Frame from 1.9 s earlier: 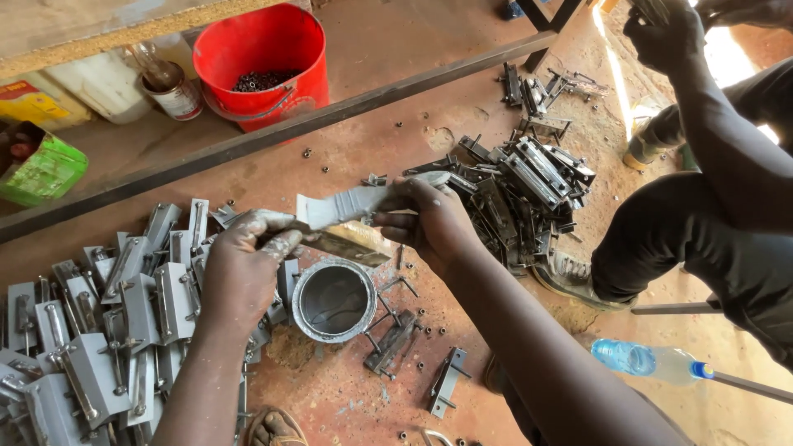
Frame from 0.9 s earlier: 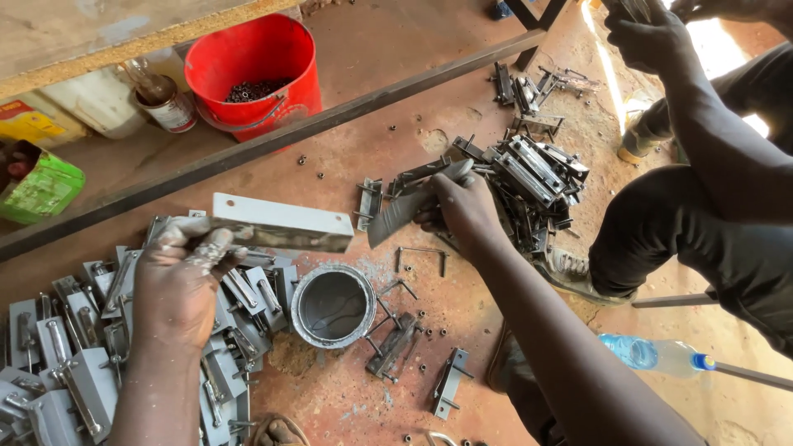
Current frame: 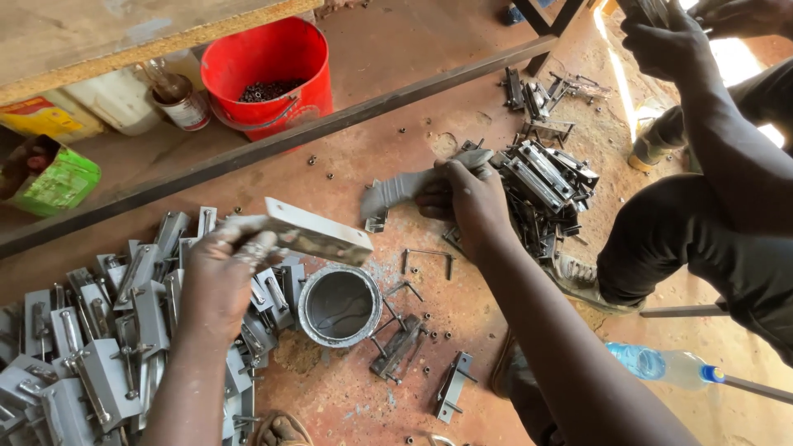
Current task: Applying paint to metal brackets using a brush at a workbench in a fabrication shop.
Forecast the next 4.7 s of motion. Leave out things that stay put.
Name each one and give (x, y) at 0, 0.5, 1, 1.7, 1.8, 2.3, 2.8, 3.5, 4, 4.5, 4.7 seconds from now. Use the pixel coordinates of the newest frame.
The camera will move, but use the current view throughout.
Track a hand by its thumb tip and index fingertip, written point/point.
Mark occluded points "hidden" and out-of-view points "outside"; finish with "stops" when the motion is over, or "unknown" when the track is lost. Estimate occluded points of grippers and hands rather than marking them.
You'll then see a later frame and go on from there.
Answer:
paint-covered flat brush: (421, 182) (415, 192) (358, 204) (350, 213) (370, 211) (357, 208) (402, 184) (388, 202) (359, 253) (335, 293) (349, 285)
metal angle bracket with holes: (317, 233) (319, 239) (325, 238) (308, 230) (307, 227) (351, 246) (327, 233) (295, 209) (265, 183) (272, 189) (274, 192)
left hand: (271, 236)/(272, 227) (269, 240)/(271, 232) (299, 239)/(300, 234) (275, 237)/(273, 232) (258, 237)/(254, 229) (309, 245)/(312, 241) (279, 238)/(279, 233) (242, 239)/(239, 227) (219, 215)/(221, 202) (225, 212)/(229, 201) (227, 216)/(231, 202)
right hand: (431, 165)/(431, 174) (422, 176)/(425, 181) (374, 190)/(369, 193) (363, 202)/(360, 203) (377, 200)/(376, 203) (362, 201)/(360, 199) (408, 172)/(408, 175) (395, 202)/(396, 205) (324, 301)/(327, 293) (338, 298)/(335, 283) (357, 282)/(360, 276)

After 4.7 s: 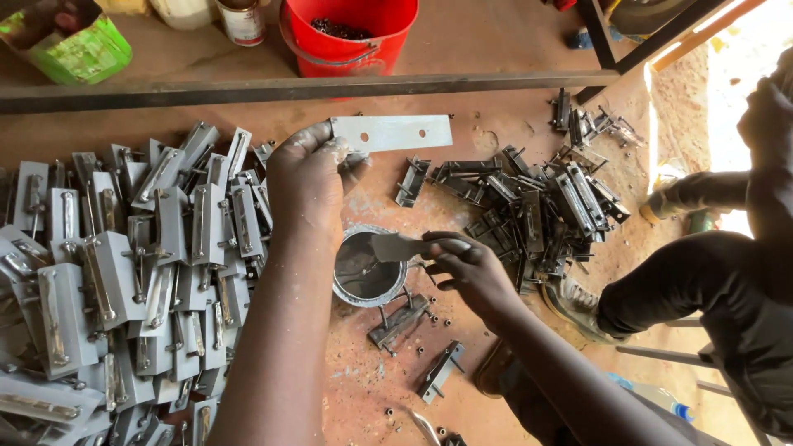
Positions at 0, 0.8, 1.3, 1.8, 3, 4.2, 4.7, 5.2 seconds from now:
paint-covered flat brush: (416, 248) (484, 193) (503, 169) (518, 163) (530, 167) (505, 163) (473, 170) (530, 174)
metal angle bracket with holes: (392, 133) (388, 160) (417, 179) (420, 177) (400, 169) (453, 232) (428, 199) (392, 197)
left hand: (340, 142)/(341, 129) (342, 161)/(340, 153) (378, 174)/(376, 168) (375, 173)/(375, 166) (351, 165)/(351, 158) (413, 209)/(421, 200) (382, 191)/(379, 184) (351, 185)/(359, 171)
right hand: (430, 247)/(425, 242) (518, 187)/(506, 199) (527, 164)/(525, 170) (541, 153)/(538, 159) (555, 154)/(555, 160) (532, 143)/(525, 146) (498, 157)/(497, 160) (543, 161)/(545, 164)

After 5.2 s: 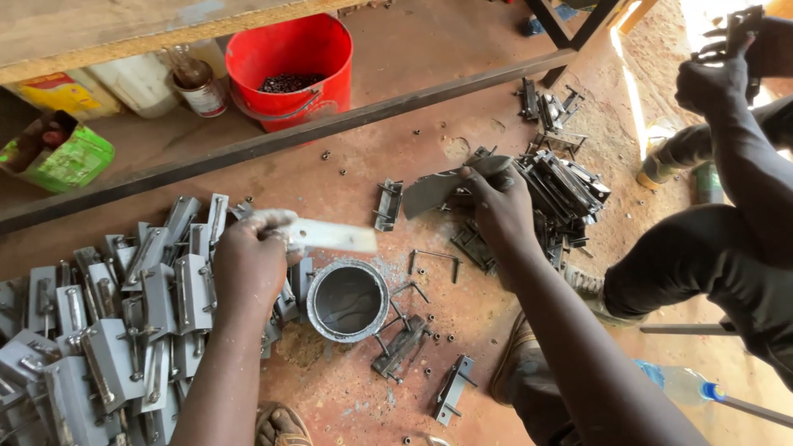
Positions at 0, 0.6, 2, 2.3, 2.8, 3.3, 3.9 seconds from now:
paint-covered flat brush: (452, 183) (452, 194) (437, 246) (496, 247) (433, 291) (417, 293) (401, 282)
metal angle bracket with holes: (325, 235) (339, 242) (335, 240) (343, 257) (348, 270) stops
square metal U-bolt: (403, 291) (403, 291) (413, 253) (406, 256) (384, 265) (368, 278) (367, 279)
left hand: (278, 234)/(287, 219) (314, 242)/(321, 235) (277, 225)/(284, 219) (301, 233)/(311, 224) (306, 239)/(314, 230) (313, 243)/(321, 234) (316, 243)/(322, 233)
right hand: (458, 169)/(465, 170) (466, 164)/(467, 173) (435, 262)/(439, 242) (451, 222)/(452, 226) (393, 272)/(384, 264) (376, 290)/(370, 281) (370, 290)/(370, 284)

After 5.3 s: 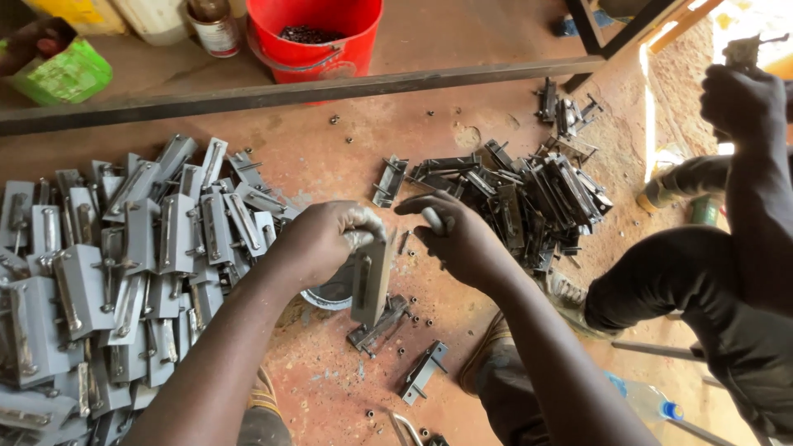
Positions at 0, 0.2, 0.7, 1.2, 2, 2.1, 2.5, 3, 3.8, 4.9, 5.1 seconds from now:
paint-covered flat brush: (435, 223) (419, 246) (449, 282) (426, 278) (454, 249) (455, 221) (412, 213) (410, 211) (397, 205) (415, 238) (398, 249)
metal angle bracket with holes: (370, 275) (381, 294) (389, 239) (400, 206) (374, 225) (368, 221) (362, 221) (364, 217) (302, 186) (336, 273) (337, 274)
square metal U-bolt: (363, 280) (367, 296) (399, 235) (409, 205) (381, 230) (373, 223) (356, 214) (338, 204) (308, 186) (339, 275) (336, 273)
left hand: (372, 235)/(385, 232) (384, 255)/(393, 258) (330, 217)/(331, 200) (397, 202)/(394, 249) (385, 213)/(394, 251) (377, 208)/(391, 252) (355, 201)/(385, 252) (372, 195)/(368, 240) (269, 165)/(330, 199) (329, 267)/(303, 279) (319, 261)/(299, 275)
right hand: (414, 233)/(403, 213) (406, 261)/(402, 253) (414, 240)/(412, 243) (410, 214)/(408, 215) (424, 206)/(415, 213) (453, 187)/(441, 202) (408, 209)/(403, 204) (413, 211)/(408, 201) (397, 206)/(393, 194) (415, 220)/(413, 230) (396, 231)/(406, 244)

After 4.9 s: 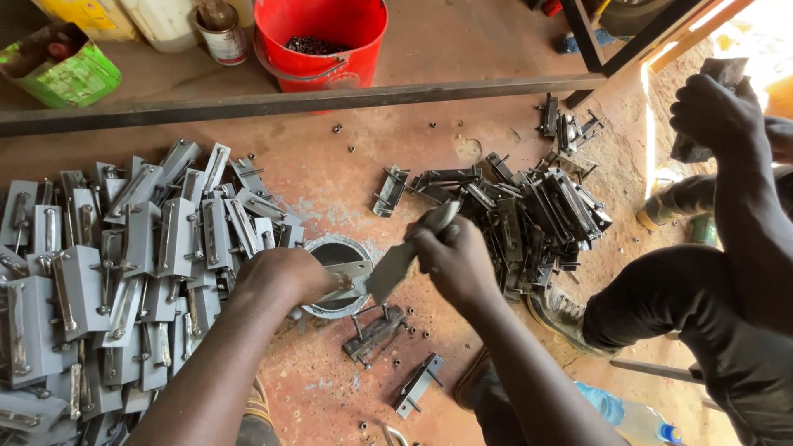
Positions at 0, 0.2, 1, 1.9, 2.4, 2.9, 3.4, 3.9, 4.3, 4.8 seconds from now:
paint-covered flat brush: (411, 250) (394, 261) (409, 241) (423, 212) (488, 174) (458, 207) (456, 197) (416, 211) (451, 197) (468, 229)
metal angle bracket with holes: (332, 282) (333, 284) (328, 273) (335, 265) (342, 191) (323, 160) (327, 170) (294, 167) (292, 151) (334, 182)
square metal U-bolt: (335, 285) (332, 283) (319, 272) (328, 272) (346, 213) (339, 156) (348, 163) (292, 169) (300, 162) (344, 192)
left hand: (325, 277)/(298, 288) (315, 270)/(295, 284) (328, 266)/(288, 278) (336, 241)/(307, 268) (338, 197)/(358, 240) (267, 167)/(337, 209) (271, 167)/(346, 215) (235, 157)/(320, 190) (255, 148)/(330, 185) (347, 188)/(357, 216)
right hand: (412, 233)/(410, 242) (393, 243)/(402, 256) (408, 230)/(408, 241) (418, 211)/(416, 199) (517, 166)/(500, 179) (478, 187)/(476, 201) (480, 183)/(477, 200) (430, 195)/(423, 208) (462, 188)/(459, 198) (456, 206)/(460, 220)

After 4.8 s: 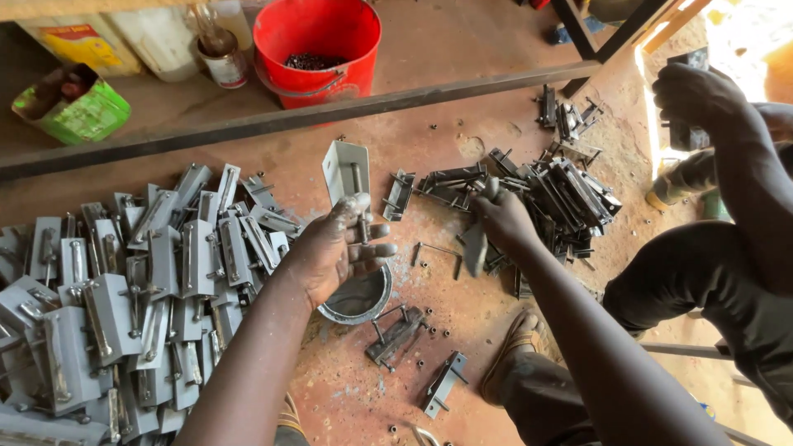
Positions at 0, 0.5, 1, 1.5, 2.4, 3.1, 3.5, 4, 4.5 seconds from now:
paint-covered flat brush: (481, 227) (444, 249) (437, 257) (505, 211) (454, 251) (431, 223) (461, 265) (440, 284) hidden
metal angle bracket with holes: (349, 192) (355, 221) (358, 223) (375, 206) (373, 207) (381, 217) (405, 228) (401, 296) (331, 346)
square metal U-bolt: (359, 201) (355, 237) (371, 252) (375, 246) (369, 245) (376, 253) (396, 266) (349, 321) (314, 362)
square metal U-bolt: (439, 249) (439, 249) (425, 255) (476, 145) (414, 181) (398, 207) (403, 228) (342, 303) (298, 356)
left hand: (362, 196)/(373, 223) (372, 243)/(356, 261) (375, 265)/(326, 232) (375, 257)/(347, 212) (367, 259)/(341, 200) (380, 269)/(358, 211) (396, 277)/(385, 225) (374, 284)/(357, 266) (359, 252)/(366, 236)
right hand: (467, 206)/(472, 219) (448, 254)/(451, 254) (439, 263)/(443, 264) (481, 191)/(485, 188) (418, 206)/(422, 206) (396, 235)/(413, 233) (388, 250)/(406, 232) (395, 273)/(402, 270) (328, 341)/(352, 333)

